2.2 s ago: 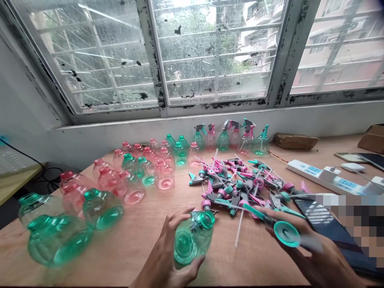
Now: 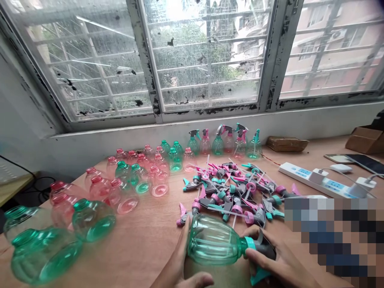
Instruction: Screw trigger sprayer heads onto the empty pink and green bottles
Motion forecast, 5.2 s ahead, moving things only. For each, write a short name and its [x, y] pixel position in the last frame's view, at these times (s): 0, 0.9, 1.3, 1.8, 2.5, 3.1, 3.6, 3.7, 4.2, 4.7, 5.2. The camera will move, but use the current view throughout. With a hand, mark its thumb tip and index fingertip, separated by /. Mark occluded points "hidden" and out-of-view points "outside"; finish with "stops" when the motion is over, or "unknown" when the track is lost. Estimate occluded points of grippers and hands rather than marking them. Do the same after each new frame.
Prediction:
green translucent bottle: [215, 241] [216, 249] [216, 249] [217, 252] [218, 249] [218, 251] [218, 251] [217, 251] [216, 251] [213, 247] [216, 249]
left hand: [206, 272]/[189, 215] [207, 282]/[191, 215] [205, 273]/[191, 215] [206, 276]/[193, 214] [209, 280]/[194, 217] [208, 281]/[192, 219] outside/[192, 216] outside/[194, 218] [206, 283]/[192, 218] [207, 275]/[191, 216] [204, 276]/[193, 216]

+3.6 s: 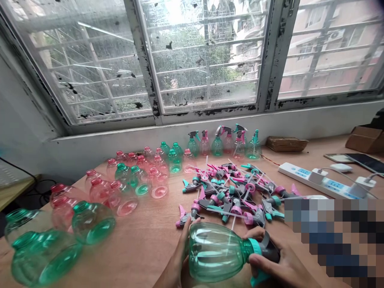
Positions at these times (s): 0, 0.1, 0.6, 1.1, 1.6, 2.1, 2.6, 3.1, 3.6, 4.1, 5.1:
left hand: outside/[191, 217] outside/[192, 219] [204, 285]/[191, 219] [206, 277]/[190, 217] [203, 278]/[191, 217] [194, 250]/[194, 216] [188, 248]/[192, 214] [189, 233]/[200, 214] [193, 221]/[204, 211] [191, 242]/[197, 219] [193, 217]/[205, 210]
right hand: [246, 256]/[244, 245] [246, 255]/[244, 245] [245, 257]/[242, 247] [240, 253]/[240, 244] [243, 252]/[239, 244] [245, 255]/[240, 246] [243, 252]/[240, 246] [246, 251]/[242, 243] [245, 256]/[241, 247] [247, 256]/[242, 246] [248, 247]/[242, 241]

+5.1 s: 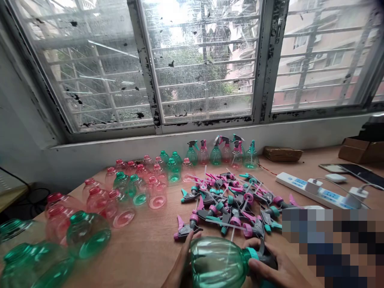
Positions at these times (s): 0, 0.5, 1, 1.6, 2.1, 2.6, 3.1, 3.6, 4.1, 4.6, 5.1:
left hand: [192, 228]/[205, 221] [199, 233]/[207, 219] [197, 229]/[207, 222] [194, 230]/[203, 221] [195, 239]/[201, 223] [191, 249]/[200, 229] [194, 257]/[199, 228] [189, 249]/[195, 227] [187, 243]/[200, 230] [188, 257]/[195, 229] [192, 256]/[200, 229]
right hand: [249, 261]/[243, 255] [248, 262]/[246, 259] [248, 264]/[245, 258] [247, 265]/[245, 260] [249, 264]/[245, 257] [248, 264]/[245, 259] [248, 264]/[245, 258] [248, 264]/[245, 259] [248, 268]/[245, 261] stops

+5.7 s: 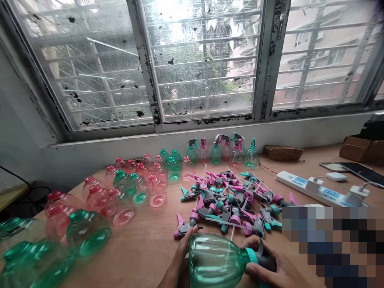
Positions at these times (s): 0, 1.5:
left hand: [194, 256]/[199, 226] [187, 240]/[198, 228]

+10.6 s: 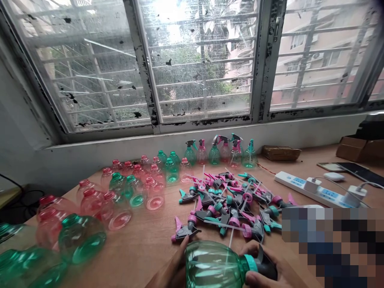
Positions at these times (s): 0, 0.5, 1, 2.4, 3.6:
left hand: [184, 259]/[197, 237] [193, 259]/[202, 237] [183, 253]/[199, 240] [183, 258]/[195, 237] [180, 247]/[199, 237]

